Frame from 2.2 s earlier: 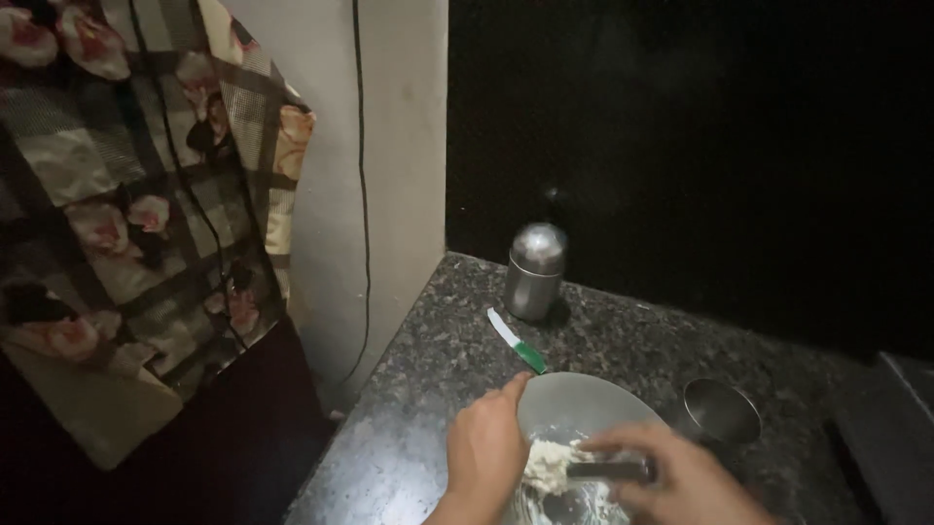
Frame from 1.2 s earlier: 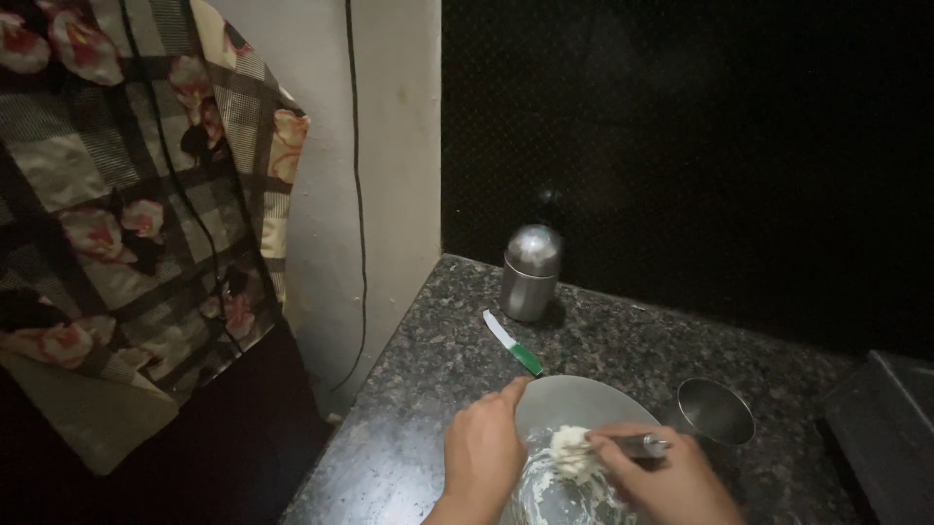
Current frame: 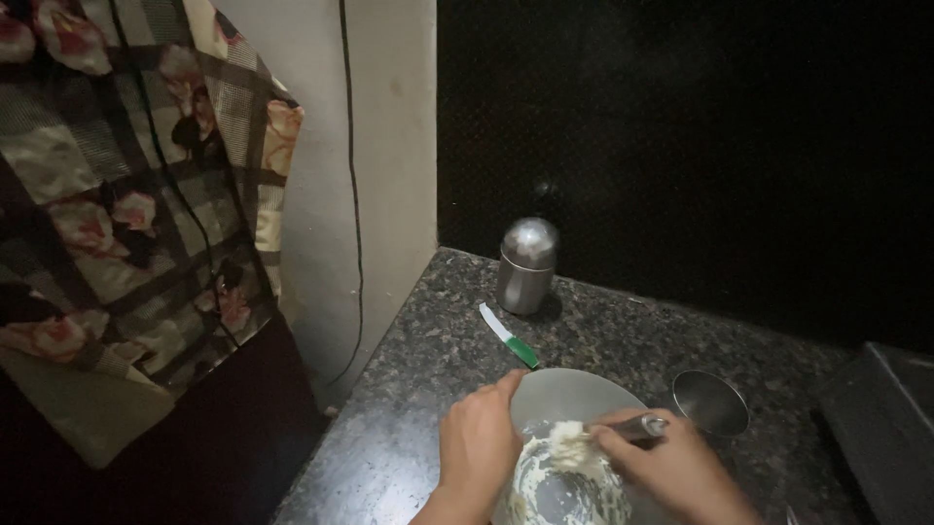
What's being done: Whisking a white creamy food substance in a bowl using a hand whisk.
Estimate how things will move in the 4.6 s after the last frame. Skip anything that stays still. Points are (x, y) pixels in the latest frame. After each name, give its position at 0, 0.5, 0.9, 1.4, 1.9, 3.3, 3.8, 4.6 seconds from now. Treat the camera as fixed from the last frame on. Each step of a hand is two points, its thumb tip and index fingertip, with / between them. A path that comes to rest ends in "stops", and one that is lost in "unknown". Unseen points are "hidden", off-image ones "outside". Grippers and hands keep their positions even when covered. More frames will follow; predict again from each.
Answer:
steel hand whisk: (606, 435) (625, 452) (647, 486) (649, 494) (628, 450) hidden (824, 479) (824, 479)
left hand: (497, 420)/(519, 373) (498, 421)/(520, 373) (501, 423)/(521, 374) (498, 429)/(517, 375) (524, 421)/(522, 357) (769, 421)/(769, 384) outside outside
right hand: (591, 434)/(589, 443) (601, 452)/(600, 461) (629, 480)/(620, 486) (634, 489)/(622, 488) (666, 424)/(662, 435) (757, 424)/(767, 408) outside outside

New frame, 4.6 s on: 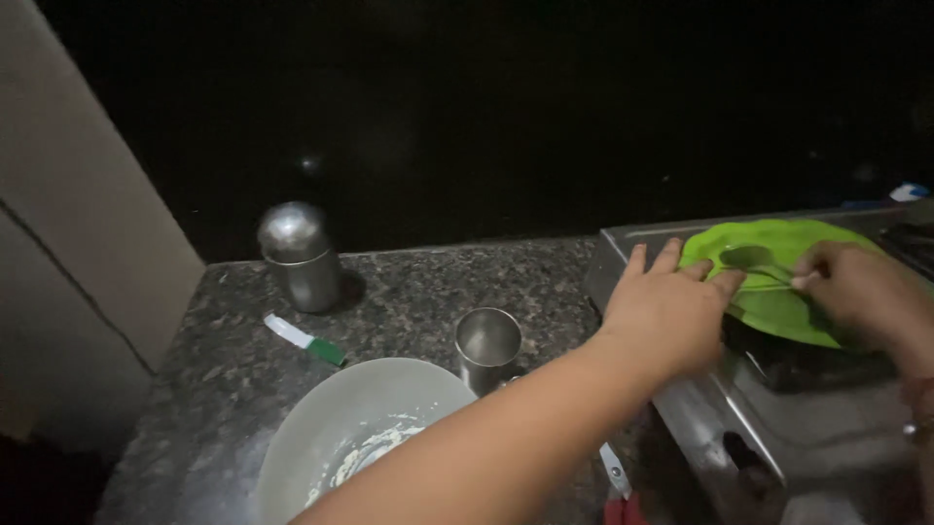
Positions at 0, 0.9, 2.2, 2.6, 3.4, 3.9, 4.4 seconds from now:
steel hand whisk: (511, 384) (418, 424) (256, 404) (245, 414) (255, 402) (251, 402) (247, 402)
steel spoon: (781, 273) (393, 323) (388, 420) (395, 441) (441, 404) (401, 434) (424, 440)
left hand: (708, 342)/(738, 267) (462, 425)/(457, 394) (338, 353)/(336, 339) (330, 356)/(328, 340) (326, 351)/(322, 332) (328, 348)/(334, 327) (326, 346)/(325, 328)
right hand: (801, 277)/(812, 272) (468, 323)/(437, 313) (418, 406)/(423, 406) (416, 432)/(422, 425) (479, 398)/(477, 394) (425, 420)/(424, 418) (445, 430)/(445, 426)

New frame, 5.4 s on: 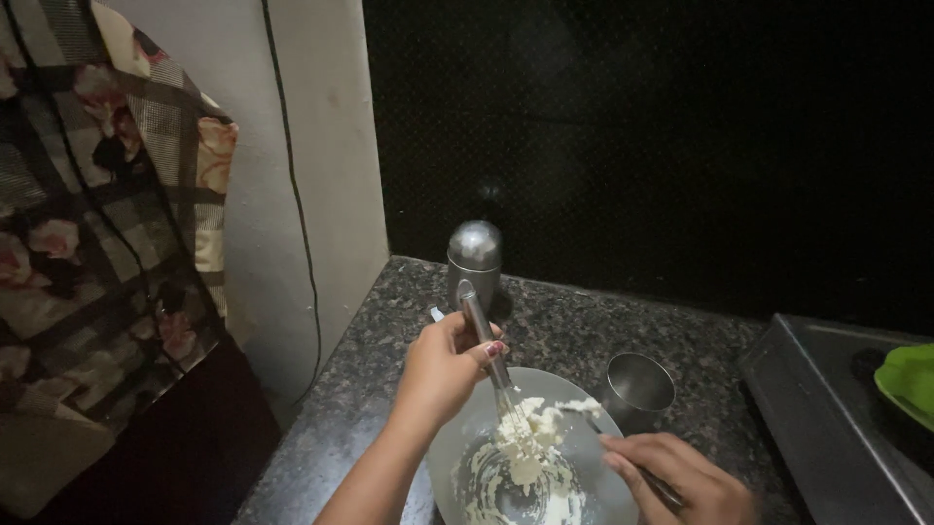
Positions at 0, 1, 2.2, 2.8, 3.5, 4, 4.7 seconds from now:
steel spoon: (616, 449) (594, 461) (580, 477) (605, 446) (598, 436) (589, 454) (606, 438)
left hand: (498, 345)/(497, 331) (505, 345)/(492, 337) (502, 347)/(497, 338) (508, 350)/(499, 331) (492, 359)/(492, 334) (496, 360)/(495, 330) (493, 371)/(488, 348)
right hand: (605, 463)/(602, 449) (596, 460)/(592, 452) (576, 472)/(575, 460) (608, 443)/(604, 444) (599, 440)/(596, 440) (590, 448)/(587, 446) (616, 434)/(612, 437)

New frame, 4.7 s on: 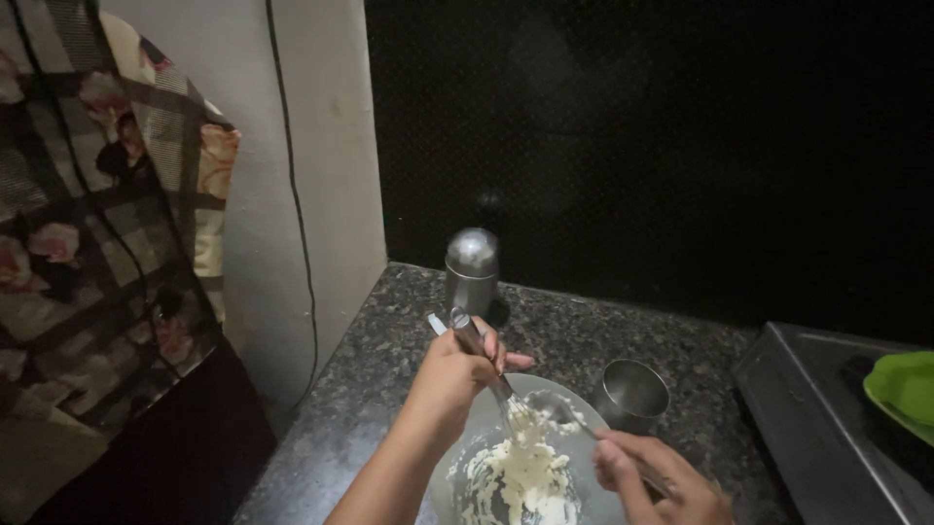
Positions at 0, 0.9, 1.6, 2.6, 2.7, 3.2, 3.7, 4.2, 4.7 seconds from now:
steel spoon: (601, 442) (619, 434) (624, 434) (621, 443) (625, 442) (590, 444) (611, 431) stops
left hand: (490, 375)/(486, 352) (498, 386)/(502, 389) (501, 394)/(497, 391) (475, 380)/(476, 378) (475, 377)/(472, 375) (500, 392)/(490, 397) (495, 389)/(479, 386) (485, 388)/(478, 385) (491, 382)/(476, 382)
right hand: (611, 437)/(608, 441) (629, 431)/(622, 434) (645, 436)/(632, 435) (623, 440)/(620, 444) (640, 438)/(632, 440) (600, 443)/(596, 448) (629, 429)/(618, 432) stops

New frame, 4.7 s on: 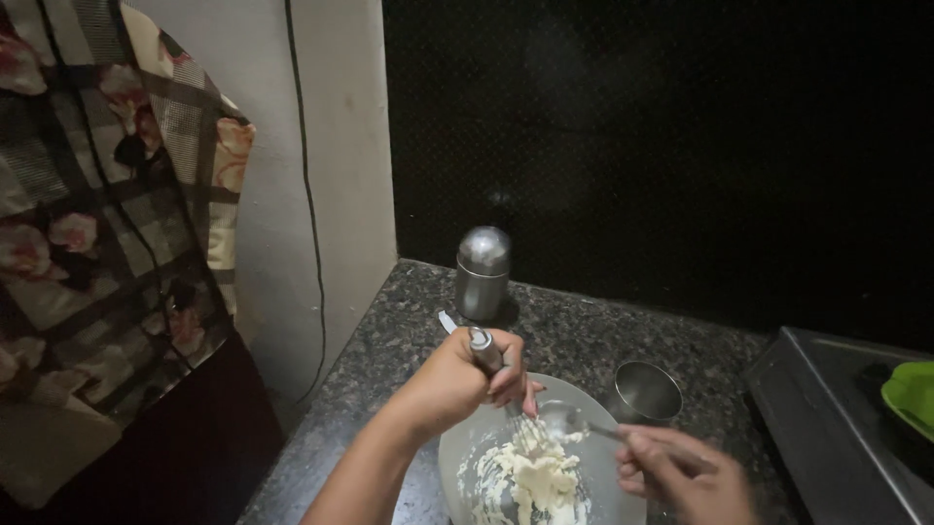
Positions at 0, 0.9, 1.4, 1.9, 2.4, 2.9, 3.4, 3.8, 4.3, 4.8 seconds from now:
steel hand whisk: (509, 397) (521, 392) (506, 380) (502, 382) (499, 385) (498, 386) (495, 388) (488, 385) (482, 387) (490, 388)
steel spoon: (622, 439) (615, 458) (630, 440) (591, 451) (607, 456) (604, 451) (606, 449) (631, 433) (606, 448) (599, 451)
left hand: (505, 386)/(492, 386) (515, 382)/(507, 383) (502, 371)/(501, 360) (492, 366)/(489, 349) (494, 381)/(479, 342) (495, 376)/(488, 346) (480, 377)/(473, 344) (473, 379)/(465, 342) (469, 382)/(458, 351) (474, 385)/(460, 354)
right hand: (644, 437)/(632, 442) (629, 443)/(619, 453) (640, 438)/(632, 442) (599, 452)/(600, 450) (613, 459)/(612, 453) (624, 451)/(614, 452) (631, 452)/(621, 453) (661, 436)/(645, 436) (628, 449)/(618, 452) (621, 446)/(608, 449)

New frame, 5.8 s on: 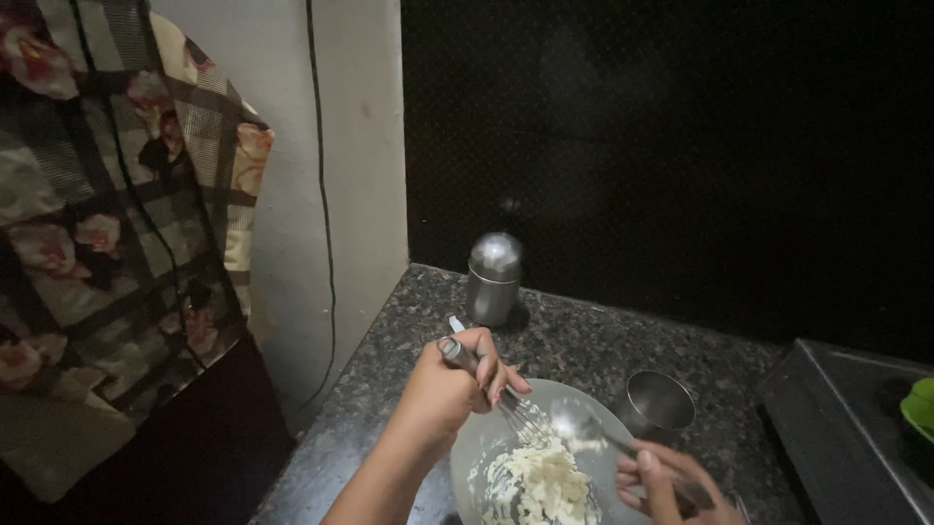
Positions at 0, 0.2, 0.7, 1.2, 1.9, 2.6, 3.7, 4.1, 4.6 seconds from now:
steel hand whisk: (501, 398) (507, 397) (497, 380) (485, 374) (478, 372) (478, 374) (482, 374) (482, 369) (493, 373)
steel spoon: (628, 451) (618, 456) (615, 461) (601, 467) (603, 467) (577, 469) (562, 471) (588, 475) (597, 467)
left hand: (480, 407)/(473, 380) (488, 407)/(481, 385) (488, 363)/(467, 335) (489, 348)/(453, 336) (480, 335)/(429, 326) (499, 337)/(441, 334) (498, 332)/(435, 332) (494, 329)/(435, 327) (495, 340)/(454, 332)
right hand: (650, 451)/(642, 453) (648, 442)/(639, 450) (647, 475)/(639, 469) (622, 480)/(615, 469) (626, 483)/(616, 475) (590, 502)/(584, 480) (571, 506)/(568, 486) (604, 493)/(598, 475) (609, 467)/(602, 467)

